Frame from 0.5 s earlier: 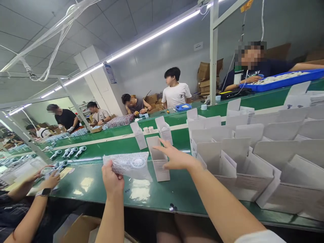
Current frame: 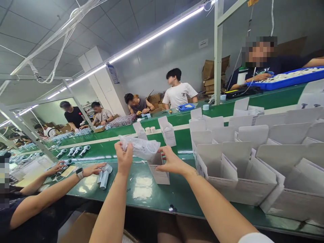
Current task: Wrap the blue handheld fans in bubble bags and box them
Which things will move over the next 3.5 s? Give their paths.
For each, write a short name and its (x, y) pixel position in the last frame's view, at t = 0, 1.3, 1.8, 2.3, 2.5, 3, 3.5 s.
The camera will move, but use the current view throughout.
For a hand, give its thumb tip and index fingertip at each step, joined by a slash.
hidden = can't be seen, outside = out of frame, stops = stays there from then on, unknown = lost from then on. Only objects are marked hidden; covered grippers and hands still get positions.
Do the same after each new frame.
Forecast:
small white product box: (160, 171) (127, 140) (130, 142) stops
light blue handheld fan: (105, 178) (105, 178) (105, 178) (109, 177) (135, 197) outside outside
left hand: (132, 143)/(124, 143) (130, 145)/(126, 143) (122, 146)/(119, 145) (113, 181)/(111, 188) (135, 205)/(137, 217) outside outside

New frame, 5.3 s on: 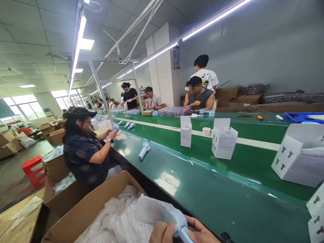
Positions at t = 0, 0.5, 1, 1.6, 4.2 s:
light blue handheld fan: hidden (178, 220) (178, 219) (180, 223) outside
clear bubble bag: hidden (159, 199) (161, 189) (170, 191) outside

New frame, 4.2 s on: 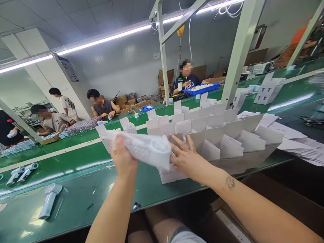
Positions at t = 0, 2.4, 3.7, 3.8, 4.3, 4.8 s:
light blue handheld fan: (50, 200) (61, 201) outside outside outside outside
left hand: (124, 135)/(126, 135) (69, 206)/(69, 213) outside outside outside outside

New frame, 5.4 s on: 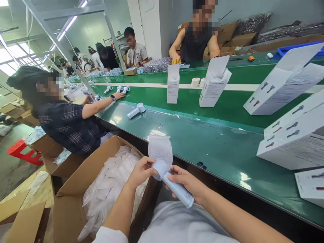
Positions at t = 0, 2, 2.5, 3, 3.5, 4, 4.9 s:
light blue handheld fan: (171, 181) (184, 189) (185, 188) (192, 205) (219, 201) (320, 129) hidden
clear bubble bag: (160, 153) (162, 166) (164, 168) (170, 187) (218, 198) (317, 125) hidden
left hand: (157, 171)/(154, 164) (170, 184)/(167, 182) (170, 182)/(173, 185) (175, 189)/(180, 188) (193, 172)/(195, 166) (301, 80)/(272, 99) unknown
right hand: (166, 177)/(165, 171) (179, 179)/(177, 175) (181, 179)/(181, 180) (190, 192)/(194, 199) (237, 176)/(241, 187) outside outside

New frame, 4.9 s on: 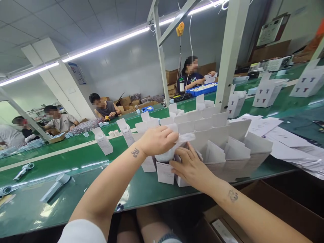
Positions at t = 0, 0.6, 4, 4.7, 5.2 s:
light blue handheld fan: (167, 148) (163, 155) hidden hidden hidden
light blue handheld fan: (55, 188) (55, 188) (58, 189) outside outside
left hand: (175, 141)/(172, 142) (174, 146)/(173, 129) (64, 195)/(63, 200) outside outside
right hand: (175, 166)/(172, 164) (174, 164)/(169, 162) (91, 201)/(95, 206) outside outside

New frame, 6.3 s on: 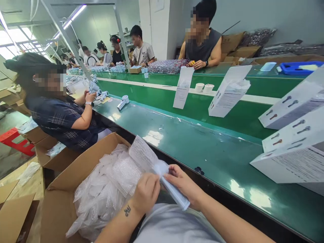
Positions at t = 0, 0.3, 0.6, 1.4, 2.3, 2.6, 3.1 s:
light blue handheld fan: (171, 184) (177, 183) (184, 162) (266, 122) outside outside (307, 127)
clear bubble bag: (146, 157) (158, 165) (178, 157) (259, 121) outside outside (311, 124)
small white product box: (289, 159) (289, 159) (289, 159) (301, 151) (240, 156) (242, 160) (238, 156)
left hand: (157, 181)/(162, 179) (163, 175)/(168, 175) (174, 149)/(171, 147) (249, 95)/(232, 106) outside outside (307, 132)/(322, 103)
right hand: (163, 174)/(165, 170) (169, 175)/(171, 176) (195, 162)/(200, 168) outside (280, 162)/(272, 153) (288, 164)/(291, 151) (291, 145)/(317, 120)

